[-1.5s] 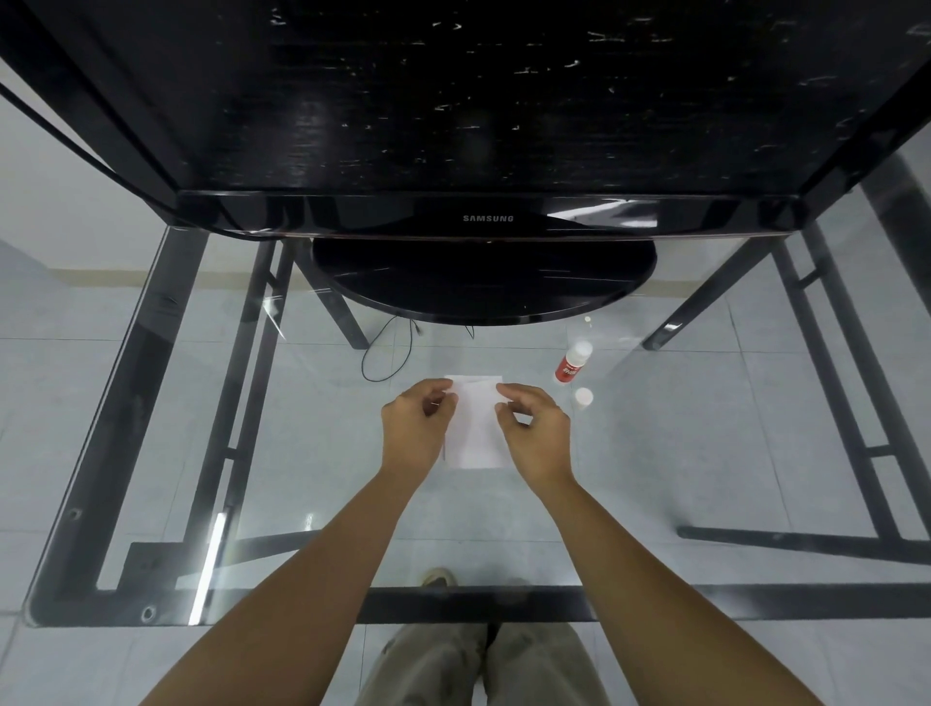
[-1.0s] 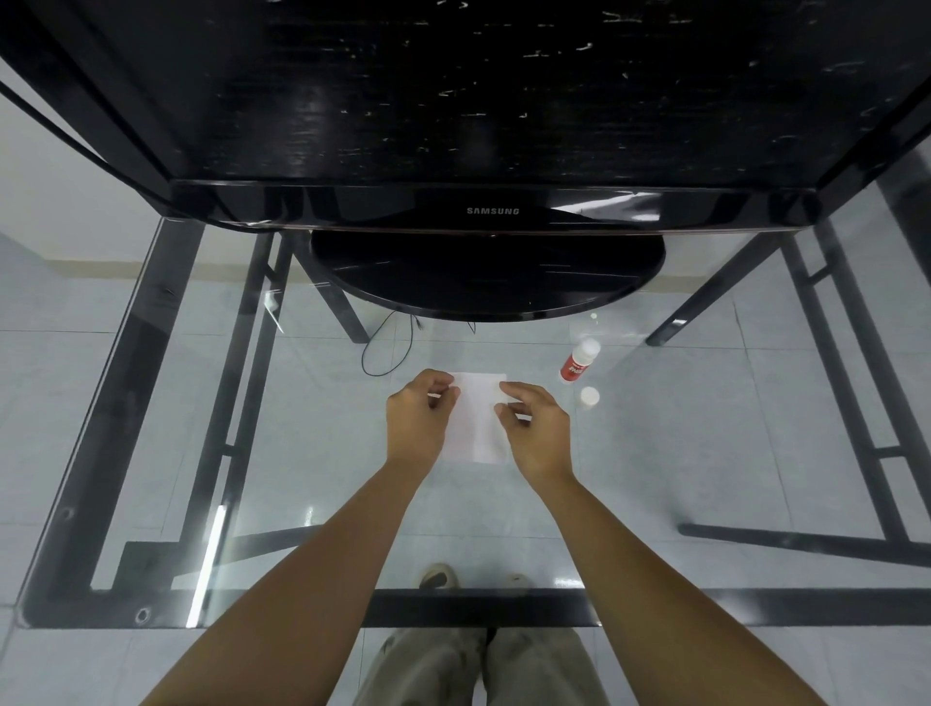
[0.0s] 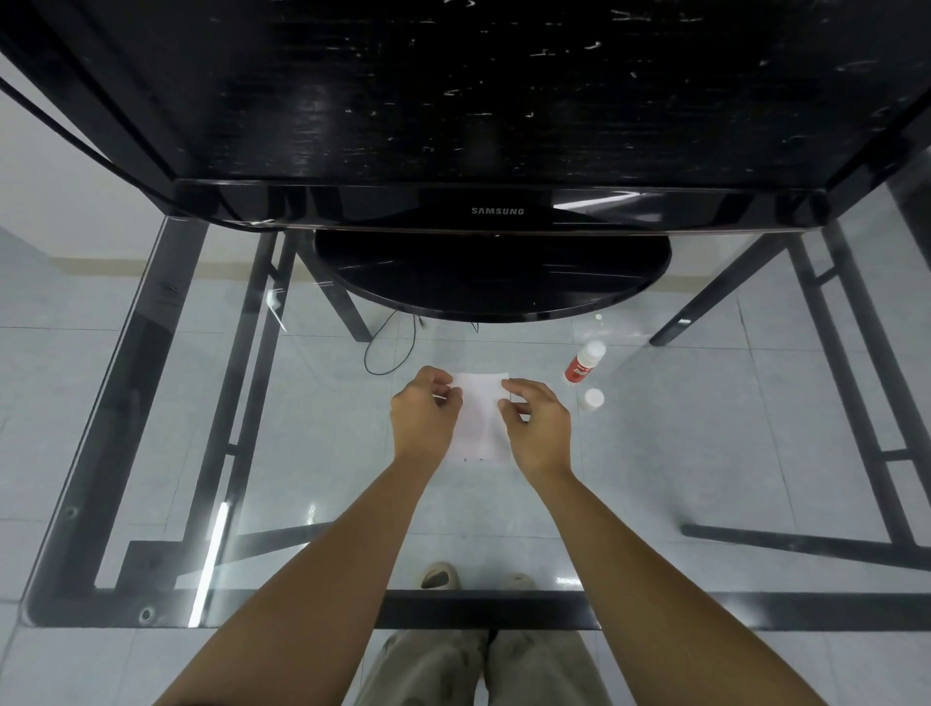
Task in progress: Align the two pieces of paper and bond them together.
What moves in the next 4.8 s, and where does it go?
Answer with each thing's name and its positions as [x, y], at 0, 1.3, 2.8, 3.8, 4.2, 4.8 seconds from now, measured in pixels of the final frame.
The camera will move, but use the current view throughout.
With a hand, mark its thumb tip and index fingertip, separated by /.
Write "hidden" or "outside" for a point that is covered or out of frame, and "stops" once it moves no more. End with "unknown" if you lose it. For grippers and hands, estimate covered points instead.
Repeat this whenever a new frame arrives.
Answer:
left hand: [452, 387]/[447, 380] [454, 391]/[444, 376] [464, 458]/[463, 422] [477, 490]/[476, 427] [466, 463]/[458, 418] [475, 422]/[463, 375]
right hand: [506, 402]/[503, 383] [508, 402]/[505, 381] [500, 421]/[506, 376] stops

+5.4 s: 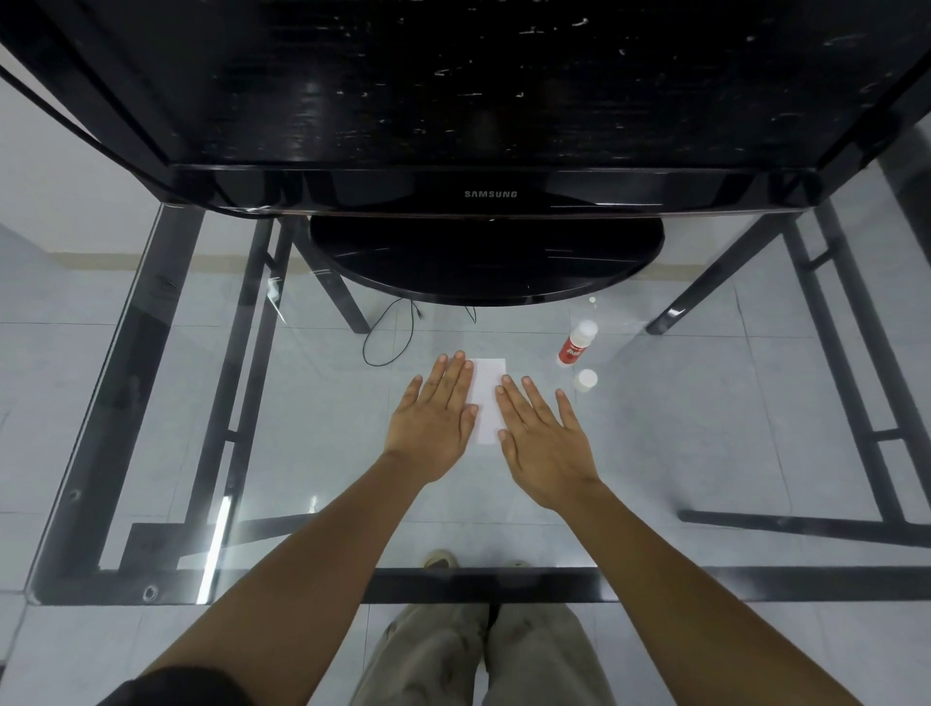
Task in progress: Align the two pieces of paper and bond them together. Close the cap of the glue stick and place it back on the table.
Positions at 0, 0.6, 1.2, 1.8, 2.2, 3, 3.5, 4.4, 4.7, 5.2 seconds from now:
red and white glue stick: [576, 344] [576, 344] [576, 344] [576, 344] [576, 344] [576, 344] [576, 344] [559, 327] [567, 340] [593, 345]
left hand: [470, 402]/[461, 356] [470, 402]/[462, 356] [469, 400]/[462, 357] [461, 402]/[453, 357] [456, 413]/[448, 366] [452, 420]/[445, 377] [520, 376]/[508, 338] [563, 339]/[556, 319] [559, 357]/[530, 328] [573, 379]/[535, 334]
right hand: [501, 426]/[506, 379] [483, 419]/[491, 372] [492, 401]/[495, 357] [495, 400]/[501, 357] [493, 401]/[502, 356] [497, 416]/[505, 374] [568, 438]/[586, 407] [619, 386]/[634, 359] [597, 333]/[583, 321] [607, 322]/[593, 340]

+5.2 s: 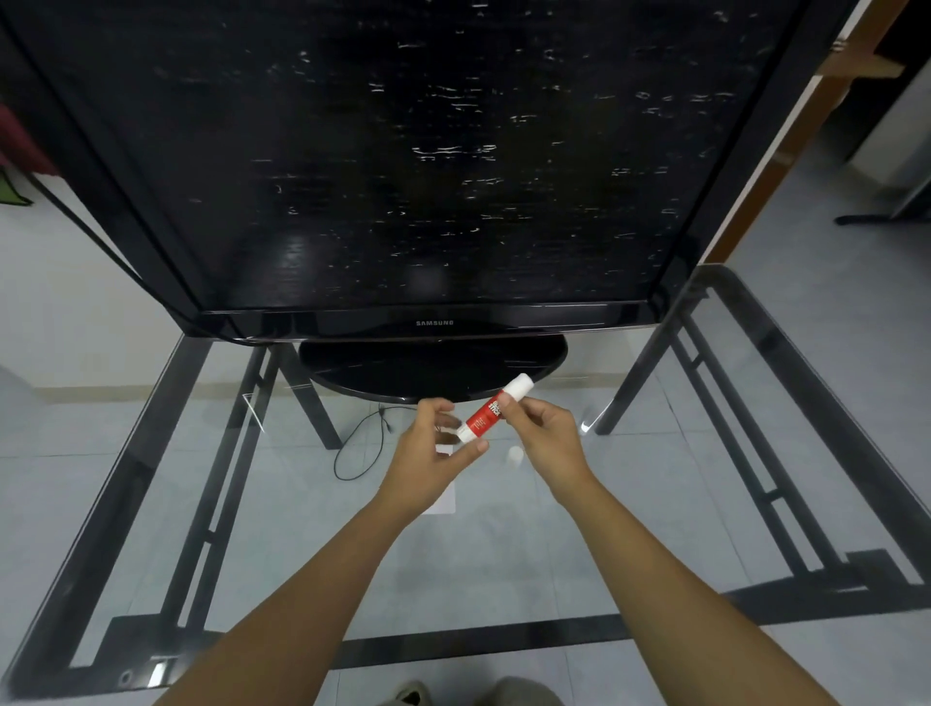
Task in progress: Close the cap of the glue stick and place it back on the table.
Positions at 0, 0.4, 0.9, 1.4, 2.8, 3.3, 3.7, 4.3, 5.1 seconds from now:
red and white glue stick: [492, 410] [489, 400] [485, 400] [476, 397] [475, 395] [471, 396] [466, 401] [475, 401] [425, 392]
left hand: [482, 435]/[457, 408] [458, 415]/[464, 431] [445, 411]/[461, 429] [441, 401]/[459, 429] [446, 400]/[457, 418] [451, 406]/[457, 415] [435, 394]/[454, 432] [450, 404]/[464, 421] [394, 400]/[411, 404]
right hand: [498, 395]/[493, 409] [497, 386]/[489, 401] [491, 387]/[485, 403] [482, 385]/[475, 394] [482, 383]/[474, 398] [482, 384]/[474, 397] [475, 389]/[468, 396] [484, 392]/[472, 398] [516, 460]/[506, 431]

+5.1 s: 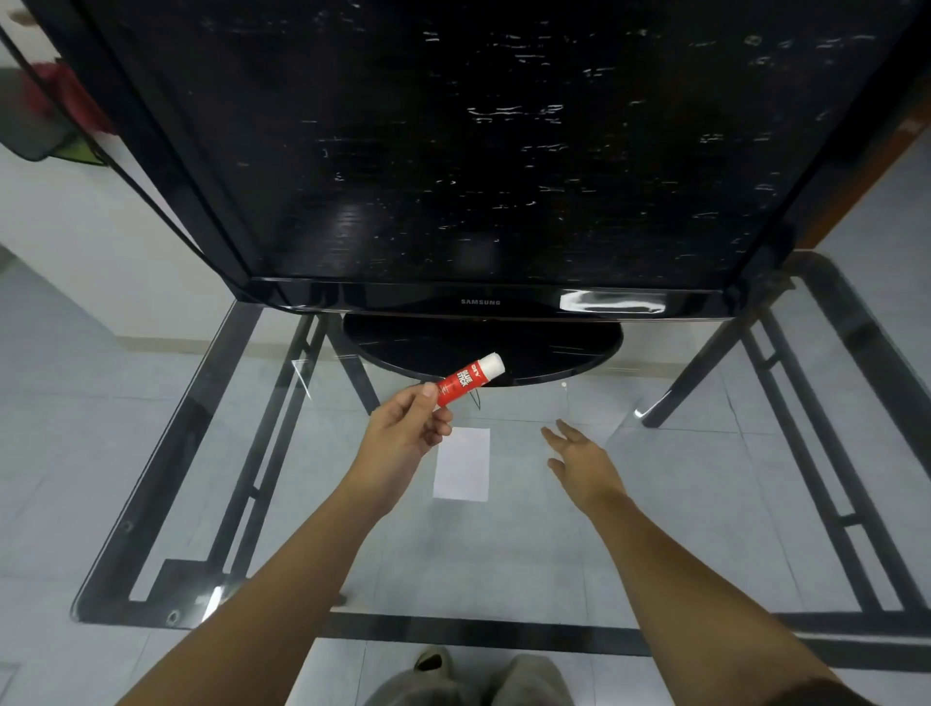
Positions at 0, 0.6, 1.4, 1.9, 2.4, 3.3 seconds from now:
red and white glue stick: [464, 380] [472, 406] [502, 424] [513, 423] [521, 435] [515, 427]
small white cap: hidden [548, 405] [541, 416] [545, 403] [532, 414] [520, 415]
left hand: [431, 386]/[448, 391] [440, 408]/[454, 407] [472, 425]/[485, 422] [497, 434]/[501, 430] [434, 451]/[428, 434] [420, 461]/[406, 429]
right hand: [556, 455]/[548, 422] [539, 411]/[550, 380] [535, 427]/[541, 393] [526, 420]/[546, 374] [523, 432]/[541, 388] [510, 429]/[528, 397]

